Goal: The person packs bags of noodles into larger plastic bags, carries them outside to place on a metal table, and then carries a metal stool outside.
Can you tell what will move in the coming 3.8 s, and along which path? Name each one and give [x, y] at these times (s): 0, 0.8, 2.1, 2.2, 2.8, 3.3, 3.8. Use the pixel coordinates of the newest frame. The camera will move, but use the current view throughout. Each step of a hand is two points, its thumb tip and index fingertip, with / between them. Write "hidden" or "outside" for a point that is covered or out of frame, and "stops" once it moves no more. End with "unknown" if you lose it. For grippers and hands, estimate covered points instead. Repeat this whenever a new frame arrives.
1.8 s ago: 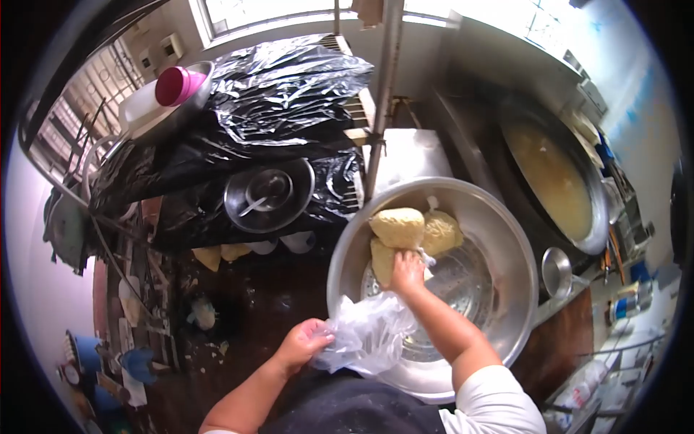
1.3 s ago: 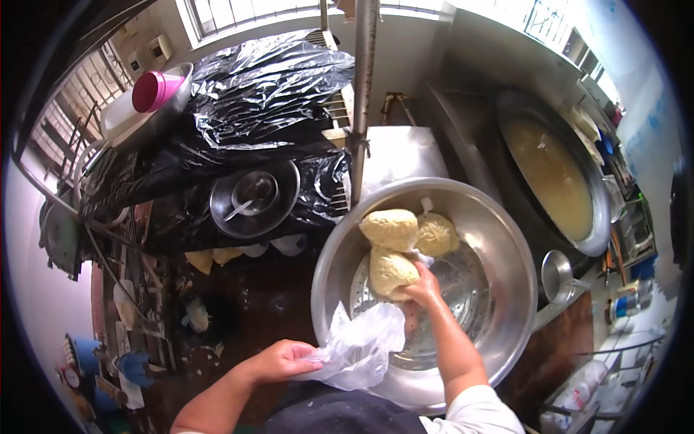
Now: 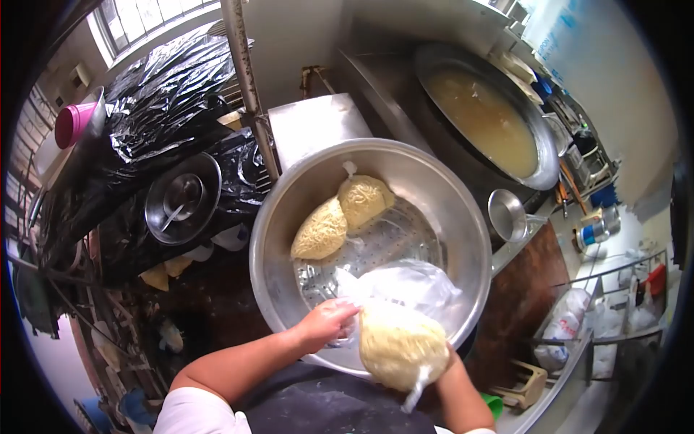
large clear plastic bag: [399, 295] [331, 292] [373, 301] [369, 299] [351, 311] [357, 295] [308, 278]
small bag of yellow noodles: [401, 347] hidden [363, 285] stops
small bag of yellow noodles: [321, 230] [312, 235] [317, 226] [317, 224] [366, 247] [360, 289] [285, 260]
left hand: [357, 307]/[366, 309] [313, 340]/[322, 330] [337, 369]/[348, 360] [335, 365]/[345, 356] [321, 339]/[334, 329] [328, 314]/[340, 302] [273, 327]/[274, 313]
right hand: [440, 327]/[415, 318] [342, 214]/[324, 232] [306, 250]/[305, 256] [305, 244]/[296, 253] [389, 250]/[398, 270] [379, 309]/[374, 311] [346, 188]/[357, 181]

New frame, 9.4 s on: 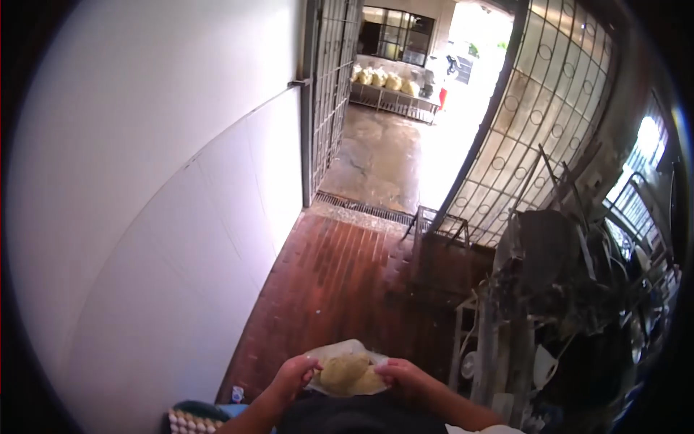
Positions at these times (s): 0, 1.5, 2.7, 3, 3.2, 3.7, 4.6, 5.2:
large clear plastic bag: [347, 369] [407, 130] [427, 111] [429, 99] [428, 94] [426, 82] [425, 89] hidden
left hand: [315, 376]/[318, 371] [339, 137]/[334, 140] [377, 116]/[375, 119] [401, 91]/[399, 92] [405, 82]/[404, 83] [399, 105]/[397, 106] [414, 93]/[414, 94] [425, 101]/[424, 104]
right hand: [377, 367]/[383, 373] [419, 126]/[420, 127] [438, 109]/[437, 109] [436, 98]/[436, 97] [435, 92]/[435, 92] [431, 81]/[432, 81] [429, 88]/[430, 89] [413, 88]/[411, 88]

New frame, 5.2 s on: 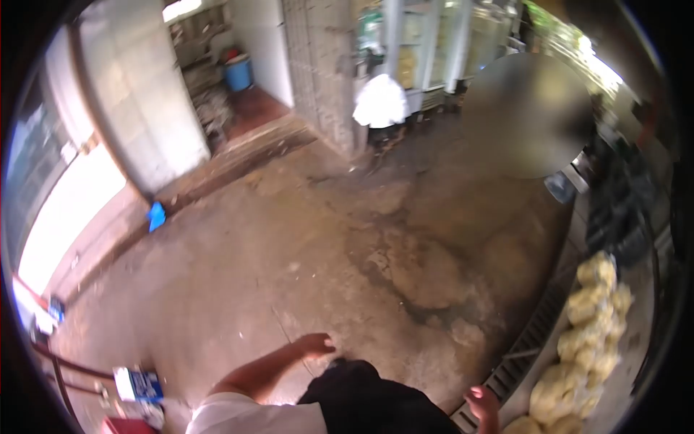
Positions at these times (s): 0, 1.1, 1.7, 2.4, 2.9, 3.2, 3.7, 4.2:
metal stool frame: hidden [210, 117] [210, 117] [205, 113] [197, 127] [201, 104] [205, 93] [203, 91]
left hand: [334, 349]/[329, 343] [239, 187]/[244, 189] [225, 150]/[227, 154] [206, 142]/[209, 146] [222, 122]/[223, 127] [221, 125]/[223, 130] [216, 118]/[217, 123] [226, 132]/[229, 135]
right hand: [466, 395]/[473, 390] [306, 165]/[309, 169] [266, 119]/[267, 121] [208, 115]/[208, 114] [200, 122]/[204, 124] [199, 96]/[204, 99] [201, 85]/[203, 88] [197, 83]/[200, 85]

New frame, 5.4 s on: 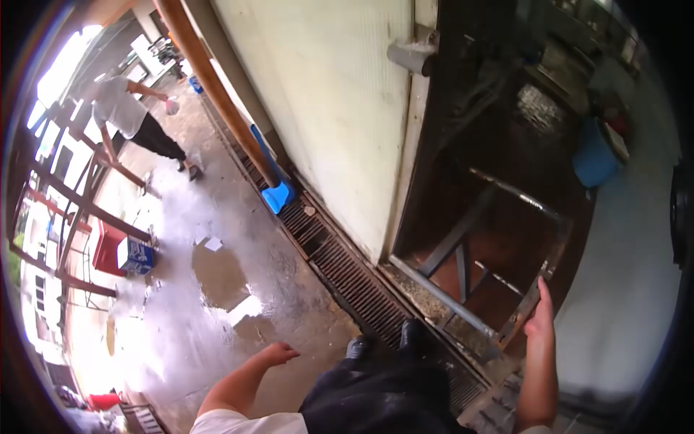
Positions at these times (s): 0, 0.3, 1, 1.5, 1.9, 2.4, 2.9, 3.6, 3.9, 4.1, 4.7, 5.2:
metal stool frame: [486, 266] [461, 297] [442, 341] [381, 349] [302, 320] [194, 240] [177, 185] [181, 168] [156, 180] [142, 192] [145, 205] [144, 205]
left hand: [298, 354]/[291, 356] [285, 345]/[281, 347] [247, 371]/[251, 377] [237, 371]/[238, 375] [210, 370]/[216, 378] [159, 328]/[164, 336] [144, 328]/[147, 332] [124, 246]/[126, 254] [121, 239]/[123, 245] [111, 222]/[113, 226] [114, 202]/[117, 203] [120, 197]/[122, 197]
right hand: [541, 277]/[528, 283] [492, 334]/[477, 332] [466, 398]/[461, 387] [404, 397]/[409, 389] [301, 333]/[314, 336] [172, 225]/[176, 232] [156, 151]/[164, 158] [160, 144]/[164, 148] [134, 154]/[139, 159] [125, 165]/[126, 169] [131, 171]/[135, 172] [129, 176]/[133, 177]

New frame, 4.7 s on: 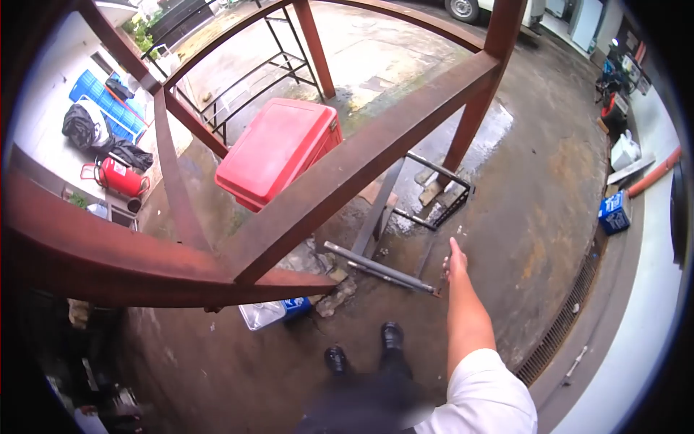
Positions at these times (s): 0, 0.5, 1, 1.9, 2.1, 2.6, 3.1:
metal stool frame: [399, 228] [396, 227] [399, 247] [379, 192] [379, 192] [379, 192] hidden
left hand: [270, 427]/[273, 432] [293, 428]/[295, 432] [274, 366]/[277, 373] [351, 395]/[357, 401] [388, 398]/[388, 404] outside outside
right hand: [452, 240]/[450, 251] [428, 263]/[429, 274] [435, 261]/[444, 260] [428, 258]/[435, 262] [460, 278]/[457, 267] [315, 330]/[323, 326] [243, 378]/[246, 376]

